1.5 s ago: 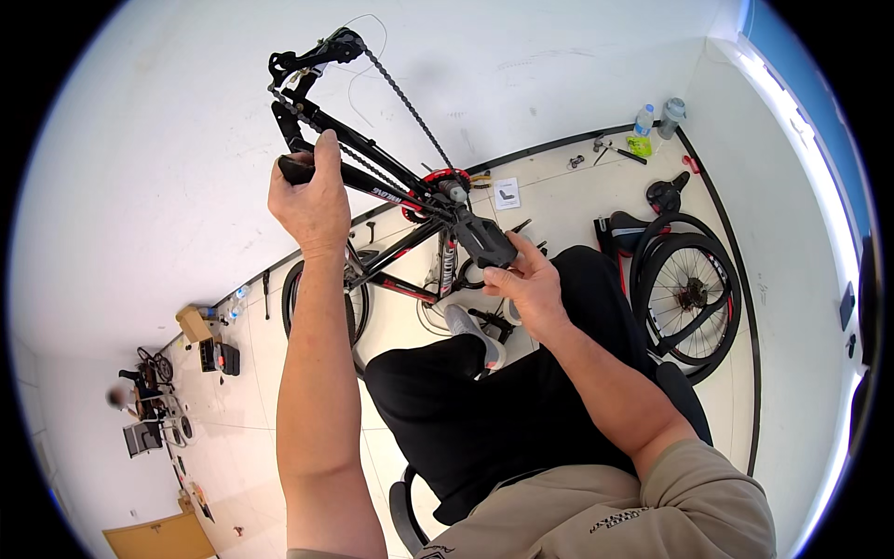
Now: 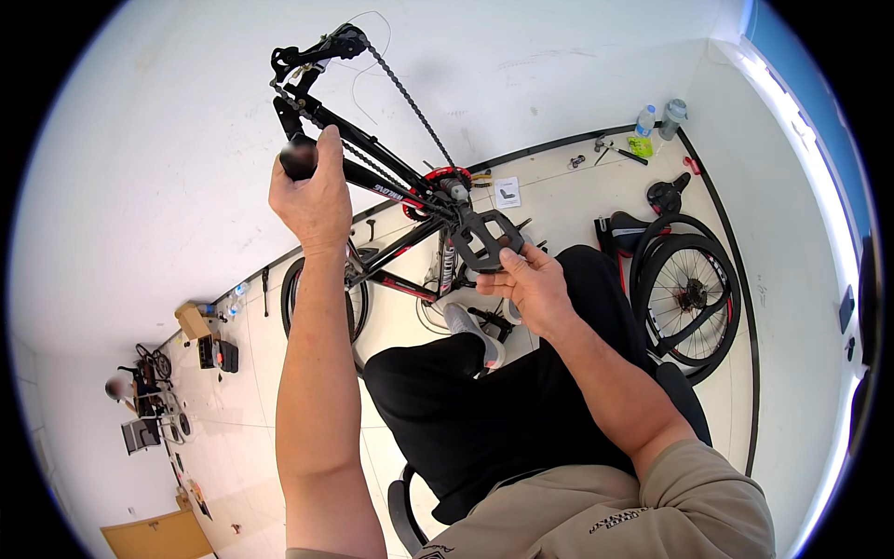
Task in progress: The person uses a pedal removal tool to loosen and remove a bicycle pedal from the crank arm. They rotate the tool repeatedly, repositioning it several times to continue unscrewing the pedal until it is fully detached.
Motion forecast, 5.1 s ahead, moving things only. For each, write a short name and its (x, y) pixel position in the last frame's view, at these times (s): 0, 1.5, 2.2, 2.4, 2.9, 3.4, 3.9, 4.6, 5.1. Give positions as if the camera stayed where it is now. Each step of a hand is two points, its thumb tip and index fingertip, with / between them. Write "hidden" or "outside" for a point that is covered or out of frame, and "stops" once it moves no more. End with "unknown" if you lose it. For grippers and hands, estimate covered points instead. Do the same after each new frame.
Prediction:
black pedal with orange reflectors: (487, 240) (485, 236) (485, 238) (480, 242) (481, 241) (481, 241) (481, 234) (491, 233) (502, 228)
right hand: (506, 250)/(496, 239) (500, 251)/(483, 260) (502, 254)/(487, 261) (500, 254)/(491, 243) (494, 268)/(503, 225) (491, 270)/(504, 233) (496, 262)/(495, 241) (507, 251)/(488, 247) (511, 248)/(500, 246)

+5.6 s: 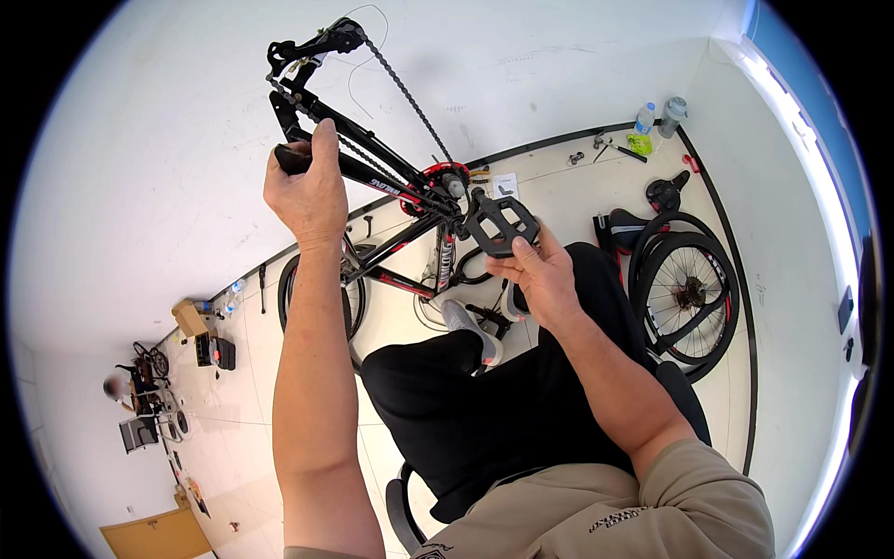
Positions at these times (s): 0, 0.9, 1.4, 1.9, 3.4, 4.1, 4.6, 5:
black pedal with orange reflectors: (501, 226) (490, 232) (494, 226) (507, 215) (489, 235) stops
right hand: (520, 237)/(520, 217) (493, 260)/(506, 227) (503, 249)/(504, 229) (528, 225)/(509, 223) (507, 241)/(492, 233) (498, 255)/(496, 225) (487, 269)/(494, 232) (493, 258)/(496, 235)

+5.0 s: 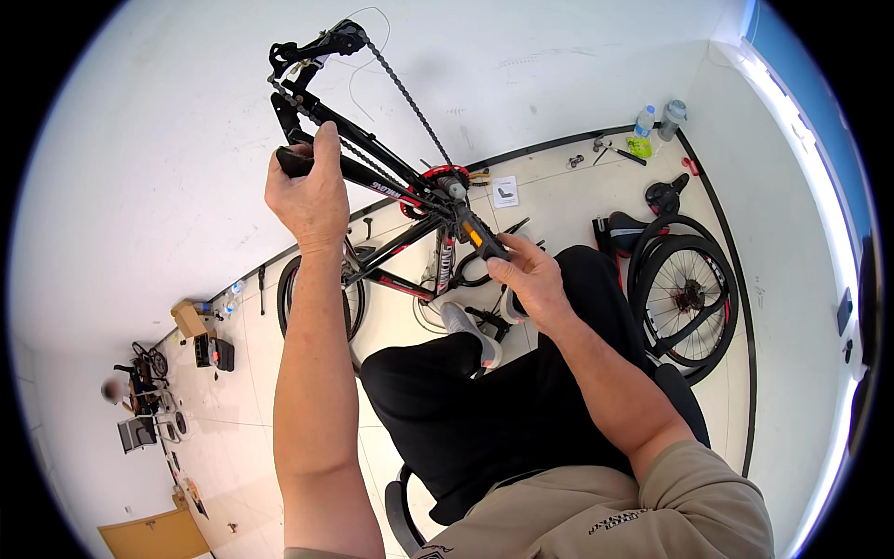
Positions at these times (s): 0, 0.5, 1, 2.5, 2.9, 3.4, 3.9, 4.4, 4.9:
right hand: (492, 261)/(496, 239) (494, 256)/(486, 253) (499, 252)/(485, 254) (492, 264)/(486, 238) (495, 261)/(493, 244) (510, 245)/(485, 258) (516, 242)/(491, 251) (508, 248)/(495, 232) (496, 260)/(485, 233)

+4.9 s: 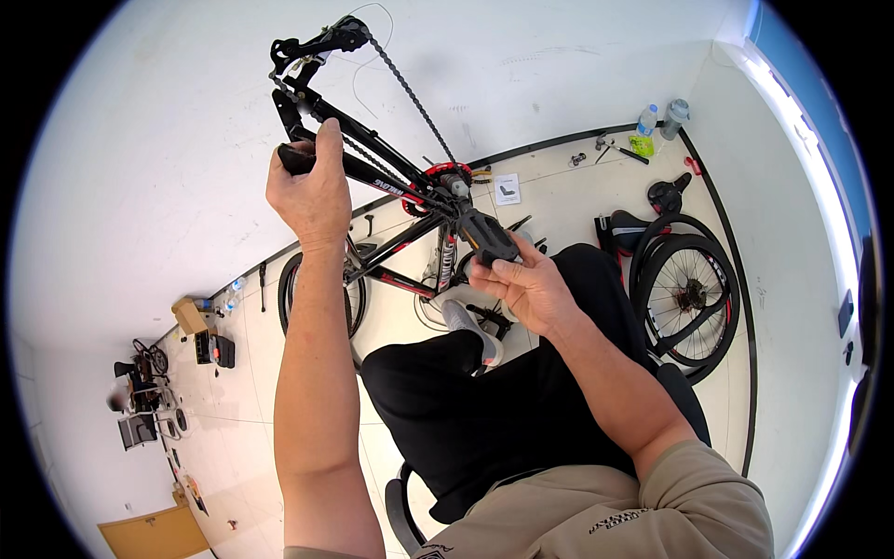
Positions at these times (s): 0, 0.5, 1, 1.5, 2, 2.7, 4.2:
right hand: (498, 260)/(488, 232) (490, 263)/(492, 240) (498, 251)/(487, 248) (497, 254)/(486, 255) (515, 245)/(507, 231) (489, 269)/(502, 233) (499, 250)/(483, 262)

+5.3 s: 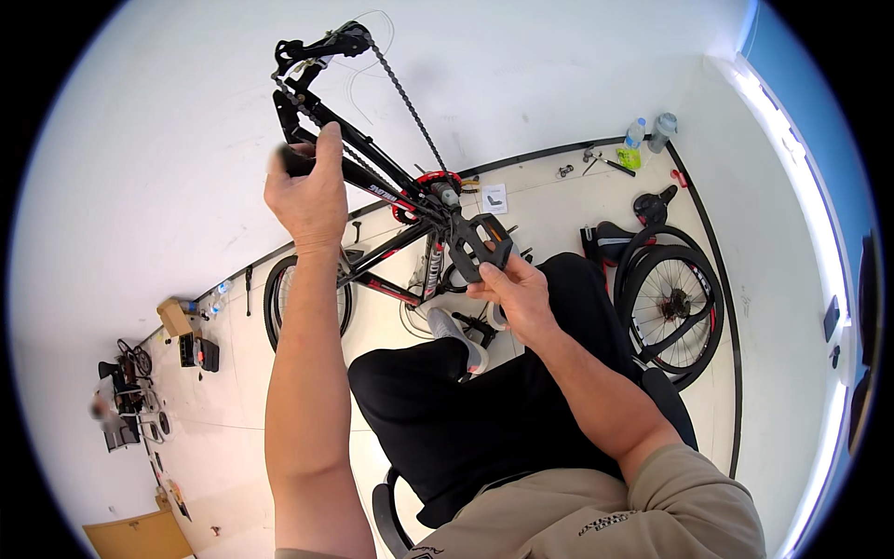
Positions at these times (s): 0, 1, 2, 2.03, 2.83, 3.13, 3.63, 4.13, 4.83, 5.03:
black pedal with orange reflectors: (479, 246) (487, 240) (485, 253) (485, 254) (483, 257) (488, 262) (496, 275) (489, 280) (497, 277) (497, 272)
black and red bicycle frame: (391, 204) (381, 202) (406, 212) (406, 212) (392, 213) (393, 216) (398, 224) stops
left hand: (334, 125)/(324, 154) (347, 128)/(335, 156) (336, 139)/(325, 172) (336, 141)/(325, 173) (444, 249)/(431, 233) (458, 235)/(464, 222) (472, 255)/(468, 229) (466, 257)/(464, 233) (469, 260)/(471, 234) (466, 253)/(472, 227)
right hand: (486, 265)/(481, 250) (492, 262)/(488, 249) (493, 262)/(486, 256) (491, 263)/(484, 257) (489, 270)/(483, 262) (497, 276)/(491, 264) (499, 297)/(495, 288) (503, 289)/(486, 289) (519, 276)/(494, 282) (521, 273)/(495, 279)

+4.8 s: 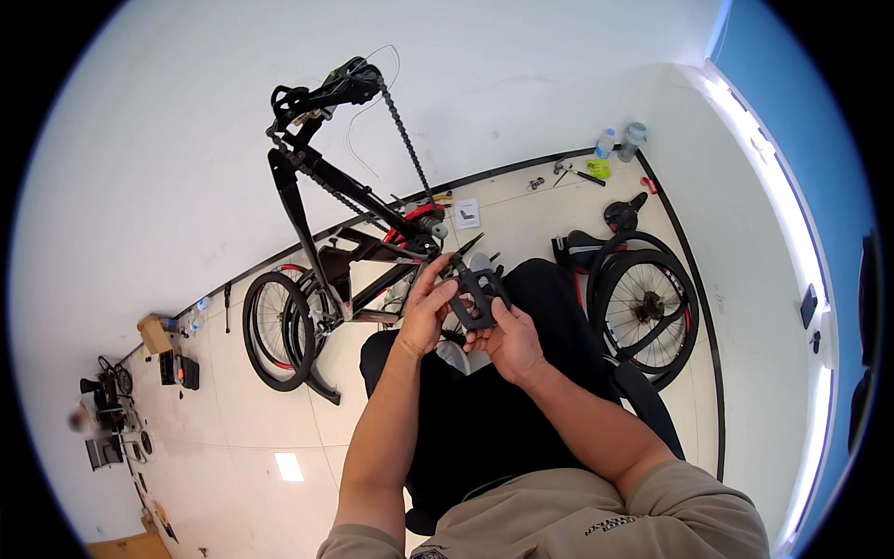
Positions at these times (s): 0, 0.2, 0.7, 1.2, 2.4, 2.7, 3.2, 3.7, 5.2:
black pedal with orange reflectors: (479, 298) (479, 294) (478, 289) (476, 283) stops
black and red bicycle frame: (386, 252) (384, 249) (386, 248) (382, 244) (374, 244) stops
left hand: (453, 284)/(452, 257) (450, 278)/(453, 250) (449, 267)/(446, 249) (446, 259)/(441, 243) (437, 257)/(443, 244) (439, 257)/(444, 244) (443, 260)/(443, 244) (442, 260)/(439, 244) (442, 253)/(435, 241)
right hand: (499, 297)/(476, 303) (501, 294)/(477, 300) (501, 289)/(482, 288) (492, 321)/(497, 281) (476, 318)/(478, 299) (482, 307)/(476, 287) (490, 292)/(477, 293) (495, 288)/(480, 293) (479, 311)/(480, 301)

